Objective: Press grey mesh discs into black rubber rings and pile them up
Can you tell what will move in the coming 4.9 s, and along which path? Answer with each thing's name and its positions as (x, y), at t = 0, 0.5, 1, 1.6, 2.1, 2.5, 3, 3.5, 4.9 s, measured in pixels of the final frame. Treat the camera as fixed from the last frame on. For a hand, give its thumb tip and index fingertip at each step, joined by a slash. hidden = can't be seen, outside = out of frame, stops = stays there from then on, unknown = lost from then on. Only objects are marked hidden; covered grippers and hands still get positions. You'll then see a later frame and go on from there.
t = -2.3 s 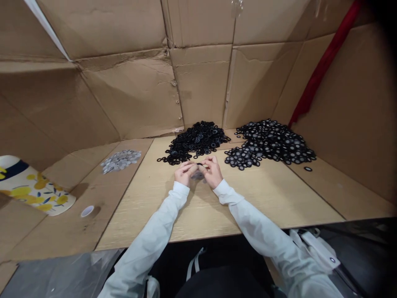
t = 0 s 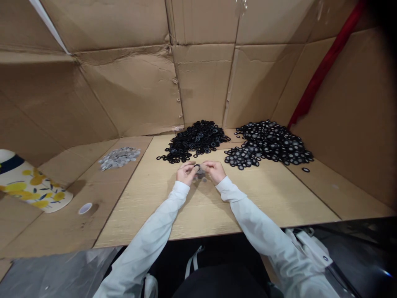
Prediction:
black rubber ring: (197, 167) (198, 168) (199, 164) (199, 167) (200, 167) (200, 168) (223, 159) (215, 158) hidden
black rubber ring: hidden hidden hidden (180, 171) (180, 171) (180, 171) (180, 170) (180, 170) (198, 171)
left hand: (200, 167)/(198, 169) (200, 168)/(199, 168) (199, 167)/(199, 166) (196, 164)/(200, 167) (196, 165)/(203, 167) (197, 166)/(199, 167) (186, 168)/(189, 166) (181, 172)/(183, 172) (198, 174)/(198, 170)
right hand: (201, 166)/(200, 167) (201, 166)/(200, 166) (201, 165)/(201, 165) (198, 167)/(198, 167) (199, 167)/(199, 166) (202, 168)/(198, 167) (224, 161)/(223, 159) (207, 176)/(207, 172) (199, 172)/(200, 171)

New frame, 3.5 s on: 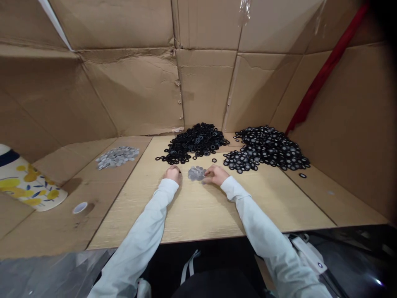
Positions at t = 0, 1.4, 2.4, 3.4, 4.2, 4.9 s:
black rubber ring: (179, 171) (197, 173) (199, 170) (200, 172) (200, 170) (200, 174)
left hand: (179, 174)/(181, 173) (197, 176)/(197, 172) (200, 176)/(198, 171) (200, 172)/(200, 174) (200, 172)/(200, 173) (200, 175)/(199, 176)
right hand: (205, 178)/(205, 175) (198, 174)/(199, 173) (200, 172)/(200, 172) (200, 173)/(198, 174) stops

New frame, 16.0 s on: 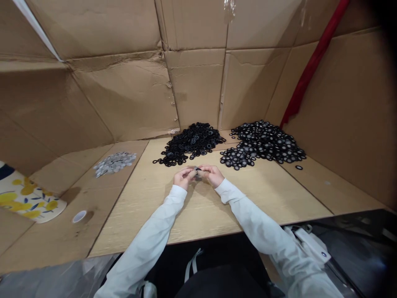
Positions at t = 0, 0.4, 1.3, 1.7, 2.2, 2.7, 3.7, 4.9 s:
black rubber ring: (198, 169) (198, 169) (197, 172) (213, 160) hidden hidden hidden hidden
left hand: (198, 172)/(195, 171) (199, 174)/(196, 172) (195, 167)/(198, 170) (193, 163)/(194, 165) (196, 156)/(192, 156) (229, 157)/(228, 152) (191, 158)/(191, 159) (171, 153)/(170, 152)
right hand: (197, 172)/(197, 173) (198, 171)/(198, 172) (199, 172)/(195, 171) (216, 160)/(213, 160) (230, 161)/(226, 160) (241, 151)/(237, 150) (198, 174)/(196, 175) unknown

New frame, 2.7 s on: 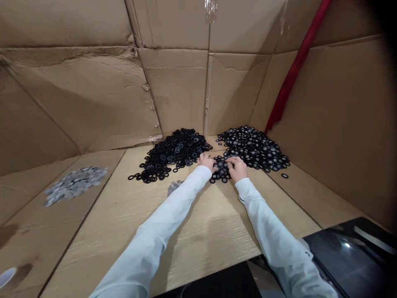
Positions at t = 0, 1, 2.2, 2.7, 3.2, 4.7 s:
handful of black rubber rings: (153, 173) (153, 173) (155, 177) (151, 184) (147, 192) (147, 192)
left hand: (217, 169)/(215, 163) (175, 172)/(176, 173) (152, 167)/(151, 164) unknown
right hand: (229, 163)/(224, 161) (183, 193)/(181, 193) unknown

